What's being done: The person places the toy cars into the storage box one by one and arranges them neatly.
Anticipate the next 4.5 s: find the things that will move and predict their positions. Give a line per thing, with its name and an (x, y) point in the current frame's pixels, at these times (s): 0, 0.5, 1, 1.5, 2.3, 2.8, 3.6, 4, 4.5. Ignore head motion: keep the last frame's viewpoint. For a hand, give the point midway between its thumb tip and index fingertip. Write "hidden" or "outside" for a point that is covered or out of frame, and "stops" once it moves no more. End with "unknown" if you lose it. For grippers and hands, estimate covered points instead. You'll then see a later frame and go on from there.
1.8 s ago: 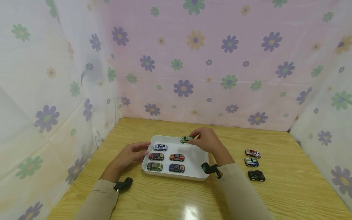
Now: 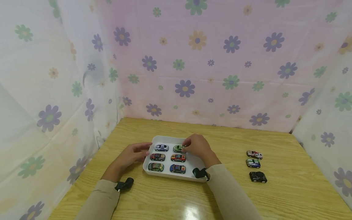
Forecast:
right hand: (178, 149) (178, 149) (178, 149) (181, 147) (199, 151) (216, 155) (252, 158) (260, 166) (258, 174)

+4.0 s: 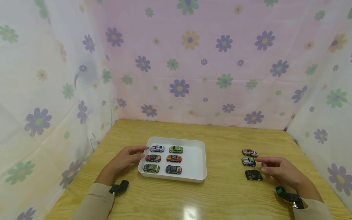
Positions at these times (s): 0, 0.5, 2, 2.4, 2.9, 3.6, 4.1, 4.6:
black toy armored vehicle: (254, 175) (253, 175) (248, 168) (241, 164) (229, 161) (214, 154) (200, 156) (195, 161)
right hand: (255, 164) (254, 172) (246, 164) (239, 161) (227, 158) (212, 153) (198, 156) (193, 160)

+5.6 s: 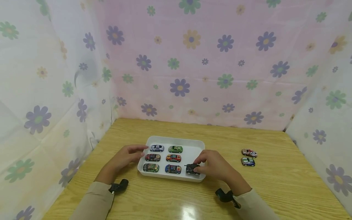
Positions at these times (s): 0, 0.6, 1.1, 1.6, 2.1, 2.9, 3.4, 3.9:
right hand: (190, 168) (191, 170) (191, 169) (194, 163) (213, 152) (241, 150) (246, 156) (245, 159)

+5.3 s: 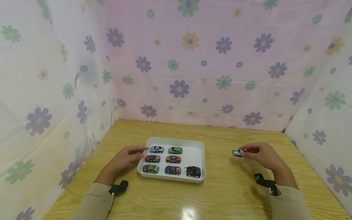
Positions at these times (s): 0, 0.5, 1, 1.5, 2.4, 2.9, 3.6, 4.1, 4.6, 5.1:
white, green and blue toy car: (239, 153) (227, 148) (214, 149) (203, 153) (195, 158) (196, 160) stops
right hand: (237, 151) (225, 147) (211, 148) (200, 152) (191, 158) (193, 159) (194, 161) (191, 161) (193, 158) (203, 150)

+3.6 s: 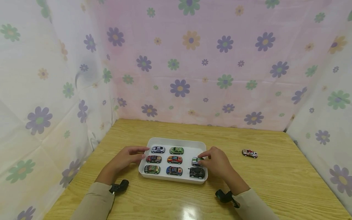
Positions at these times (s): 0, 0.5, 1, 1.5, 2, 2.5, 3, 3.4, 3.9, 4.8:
right hand: (194, 161) (192, 160) (194, 158) (204, 149) (221, 141) (234, 141) (246, 143) (245, 149) (245, 151) (242, 148)

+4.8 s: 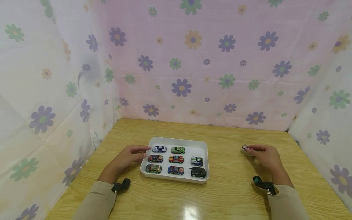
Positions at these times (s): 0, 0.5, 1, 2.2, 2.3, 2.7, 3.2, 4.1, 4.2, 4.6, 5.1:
white and red toy car: (249, 150) (241, 146) (226, 135) (199, 142) (198, 143) (197, 145) (198, 151) stops
right hand: (243, 148) (237, 144) (222, 136) (194, 142) (193, 143) (193, 145) (195, 149) (192, 149) stops

